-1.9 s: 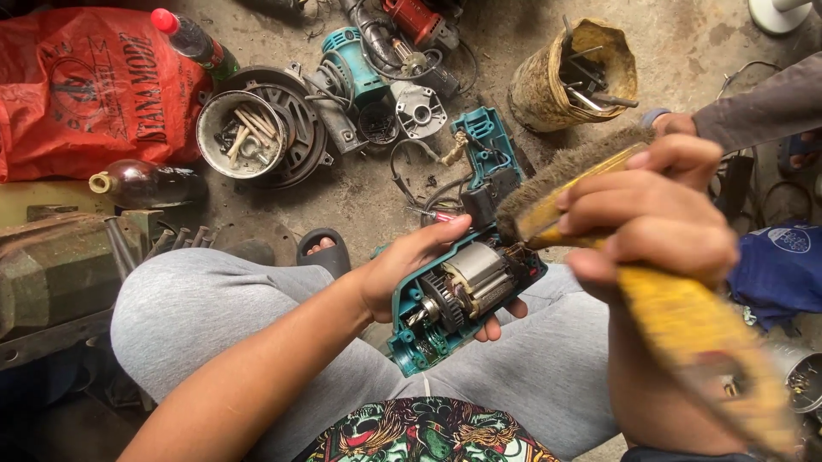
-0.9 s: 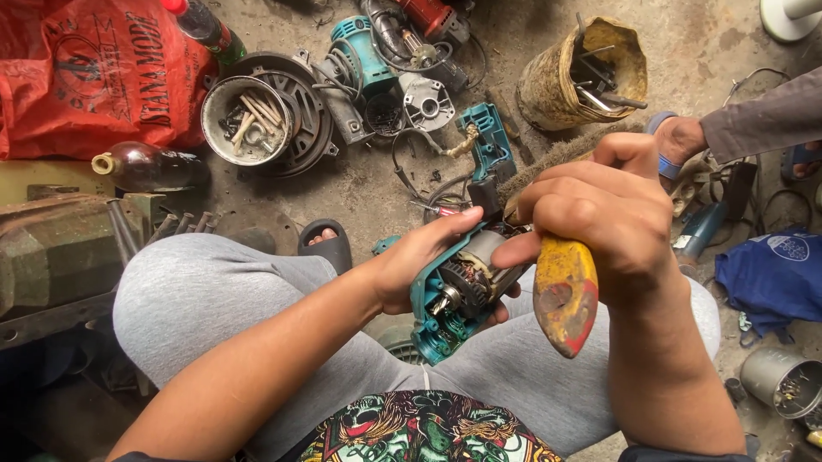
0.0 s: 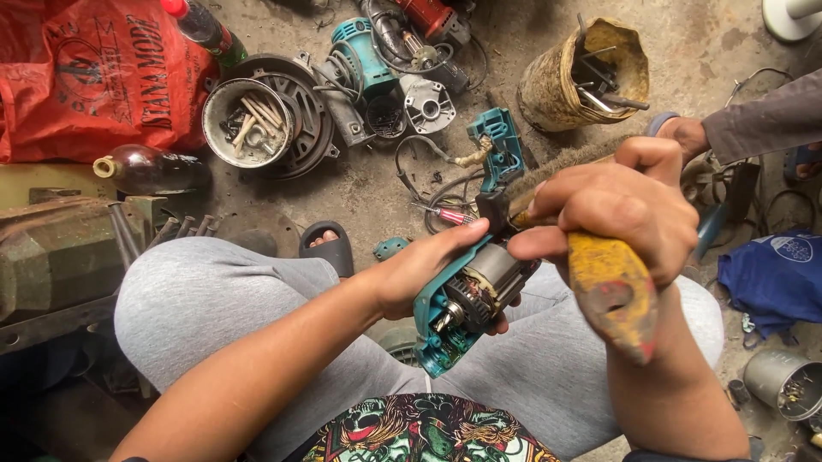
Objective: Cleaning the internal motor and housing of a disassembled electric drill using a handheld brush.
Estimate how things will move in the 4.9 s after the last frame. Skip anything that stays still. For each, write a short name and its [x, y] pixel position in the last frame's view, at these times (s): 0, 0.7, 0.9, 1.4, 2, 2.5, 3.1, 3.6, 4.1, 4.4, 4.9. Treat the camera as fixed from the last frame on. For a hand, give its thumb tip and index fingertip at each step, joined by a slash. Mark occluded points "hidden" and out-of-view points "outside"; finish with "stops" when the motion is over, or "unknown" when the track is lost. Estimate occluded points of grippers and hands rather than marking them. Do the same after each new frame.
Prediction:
yellow-handled paintbrush: [591, 231] [695, 136] [679, 123] [663, 172] [585, 243] [587, 188] [631, 167] [576, 213] [556, 254] [575, 259] [567, 268]
left hand: [479, 221]/[515, 268] [475, 220]/[529, 264] [472, 222]/[525, 266] [474, 231]/[508, 274] [474, 234]/[496, 214] [476, 237]/[501, 204] [477, 238]/[479, 202] [477, 237]/[486, 196] [472, 228]/[477, 204] stops
right hand: [505, 240]/[548, 227] [793, 95]/[717, 89] [651, 155]/[647, 92] [604, 179]/[675, 119] [550, 233]/[546, 231] [585, 194]/[586, 177] [582, 186]/[619, 130] [576, 192]/[579, 199] [533, 239]/[525, 260] [541, 257]/[550, 262] [547, 263]/[542, 269]

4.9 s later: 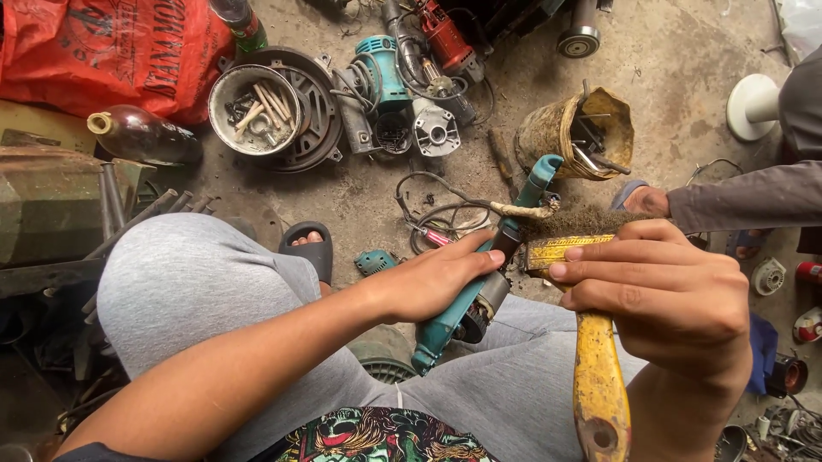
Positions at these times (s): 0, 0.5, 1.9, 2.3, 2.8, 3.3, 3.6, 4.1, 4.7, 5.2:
opened teal electric drill with exposed motor: [489, 278] [487, 286] [497, 278] [503, 278] [501, 281] [510, 299] [505, 306] [506, 311] [511, 325] [494, 281]
yellow-handled paintbrush: [591, 305] [599, 317] [612, 274] [654, 247] [691, 236] [667, 238] [653, 238] [643, 271] [629, 260] [743, 197]
left hand: [492, 254]/[486, 232] [492, 262]/[496, 250] [490, 250]/[508, 249] [492, 239]/[525, 288] [496, 245]/[530, 296] [501, 266]/[539, 312] [498, 282]/[522, 327] [498, 288]/[520, 310] [506, 311]/[536, 302] [490, 258]/[518, 289]
right hand: [572, 298]/[567, 303] [599, 313]/[576, 312] [591, 285]/[593, 265] [625, 238]/[637, 226] [644, 240]/[677, 223] [639, 249]/[658, 233] [623, 258]/[638, 243] [656, 281]/[673, 265] [640, 259]/[660, 245] [783, 225]/[799, 186]

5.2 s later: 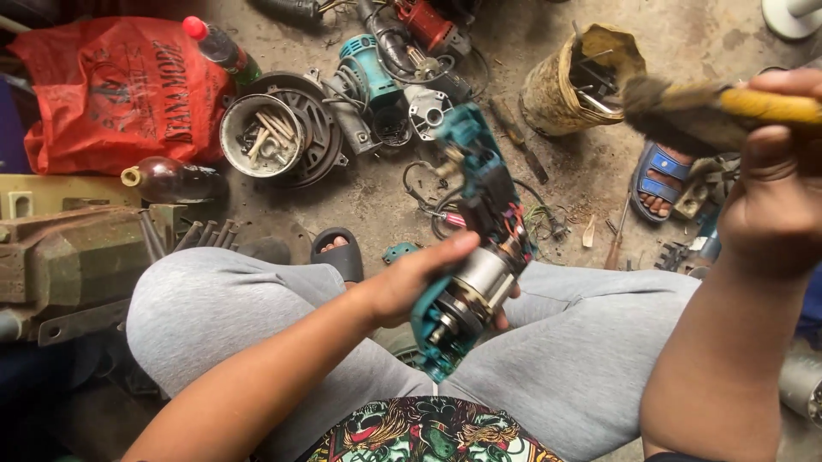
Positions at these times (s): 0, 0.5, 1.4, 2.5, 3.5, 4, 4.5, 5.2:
opened teal electric drill with exposed motor: [485, 259] [493, 275] [480, 270] [482, 276] [476, 268] [469, 267] [469, 263] [463, 254]
yellow-handled paintbrush: [730, 110] [653, 162] [619, 189] [666, 175] [655, 187] [600, 227] [642, 208] [638, 211]
left hand: [471, 237]/[517, 263] [477, 236]/[529, 261] [455, 217]/[528, 270] [460, 232]/[518, 265] [447, 220]/[519, 261] [438, 216]/[516, 255] [435, 208]/[518, 253] [428, 202]/[511, 229]
right hand: [781, 130]/[794, 80] [626, 183]/[669, 140] [585, 197]/[585, 189] [598, 196]/[646, 155] [597, 200]/[631, 177] [597, 248]/[585, 213] [589, 218]/[623, 200] [609, 229]/[626, 202]

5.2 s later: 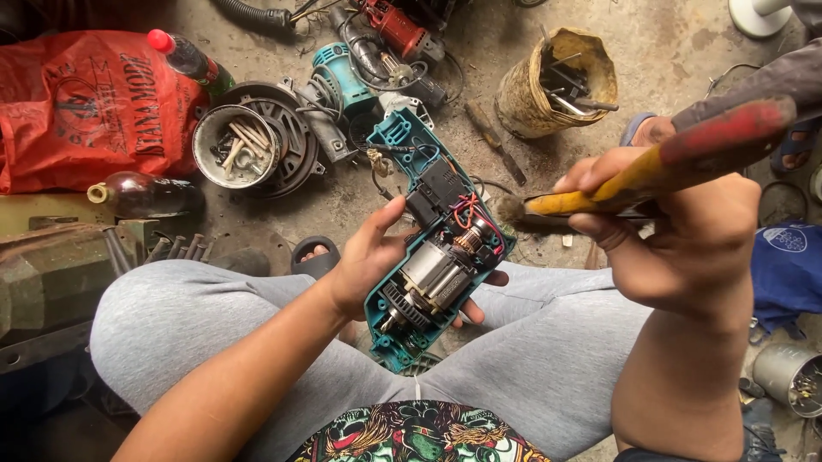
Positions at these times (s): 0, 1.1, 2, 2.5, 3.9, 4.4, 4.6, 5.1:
opened teal electric drill with exposed motor: [442, 250] [445, 243] [437, 234] [426, 213] [425, 209] stops
yellow-handled paintbrush: [604, 196] [539, 261] [569, 232] [547, 245] [528, 267] [517, 256] [509, 248] [505, 253]
left hand: [403, 199]/[488, 223] [421, 227]/[464, 198] [400, 194]/[475, 201] [377, 181]/[457, 189] [377, 182]/[431, 162] [366, 178]/[435, 173] stops
right hand: [579, 217]/[590, 188] [516, 267]/[515, 257] [545, 249]/[557, 222] [516, 260]/[533, 237] [496, 261]/[494, 274] [502, 248]/[496, 250] [508, 243]/[493, 241] [490, 256]/[484, 250]

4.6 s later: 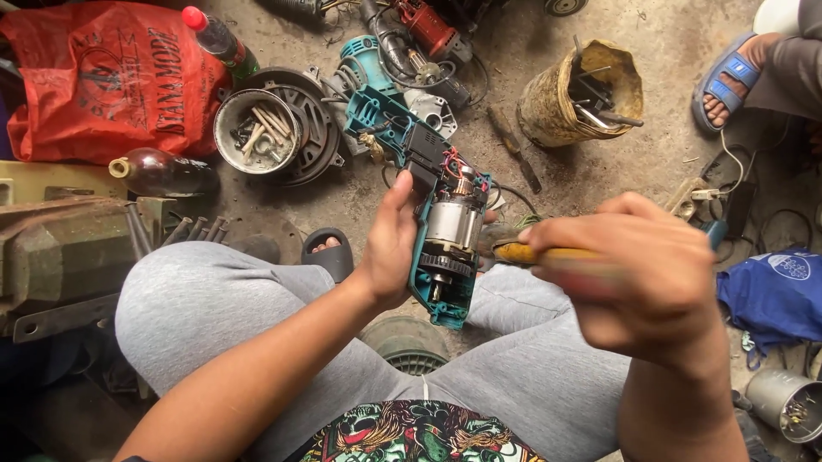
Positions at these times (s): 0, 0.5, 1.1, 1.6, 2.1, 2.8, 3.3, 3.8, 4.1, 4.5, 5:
opened teal electric drill with exposed motor: [452, 208] [452, 207] [455, 213] [461, 218] [456, 221] [463, 234] [476, 252] stops
yellow-handled paintbrush: [546, 258] [541, 263] [561, 266] [542, 278] [545, 267] [689, 192] [685, 165] [670, 161] [665, 163] [661, 166] [657, 164]
left hand: [402, 177]/[469, 178] [400, 175]/[471, 174] [404, 179]/[469, 179] [409, 177]/[488, 196] [404, 176]/[493, 221] [415, 182]/[514, 212] [432, 206]/[517, 218] [429, 209]/[514, 230] stops
right hand: [544, 252]/[530, 249] [524, 264]/[521, 258] [523, 271]/[536, 258] [527, 276]/[524, 280] [548, 256]/[539, 260] [681, 196]/[751, 177] [705, 178]/[750, 146] [692, 177]/[730, 146] [683, 179]/[725, 150] [679, 181]/[723, 151] [669, 180]/[716, 151]

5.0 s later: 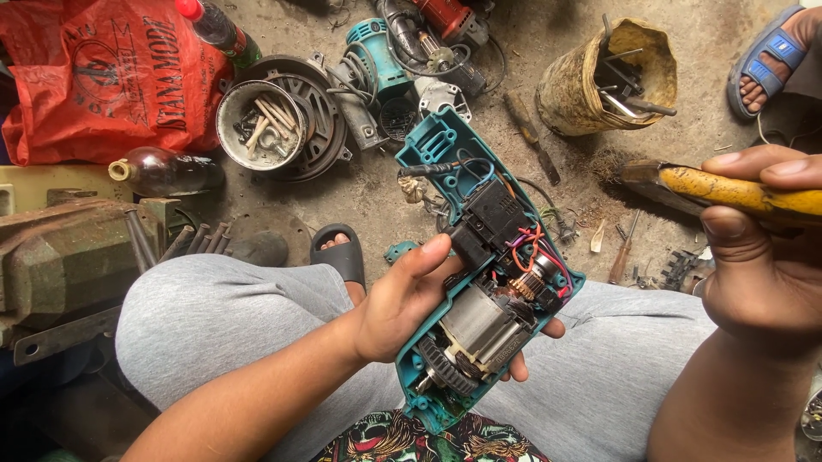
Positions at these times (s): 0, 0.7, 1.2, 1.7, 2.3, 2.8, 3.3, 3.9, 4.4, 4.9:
opened teal electric drill with exposed motor: [491, 286] [475, 258] [473, 252] [473, 248] [473, 246] stops
yellow-handled paintbrush: [700, 186] [603, 312] [560, 319] [556, 280] [532, 288] [572, 291] [537, 299] [542, 281] [535, 285] [526, 283]
left hand: [444, 241]/[532, 248] [434, 225]/[499, 209] [435, 219]/[499, 215] [434, 214]/[499, 224] [443, 216]/[496, 213] [438, 218]/[505, 229] [438, 216]/[495, 205] [444, 221]/[492, 230] [441, 220]/[468, 245] [444, 226]/[477, 196]
right hand: [712, 204]/[774, 177] [555, 322]/[588, 300] [543, 324]/[558, 320] [562, 277]/[565, 268] [564, 282]/[539, 280] [560, 285]/[574, 293] [558, 308]/[547, 302] [552, 283]/[548, 275] [557, 290]/[533, 275] [557, 285]/[529, 265]

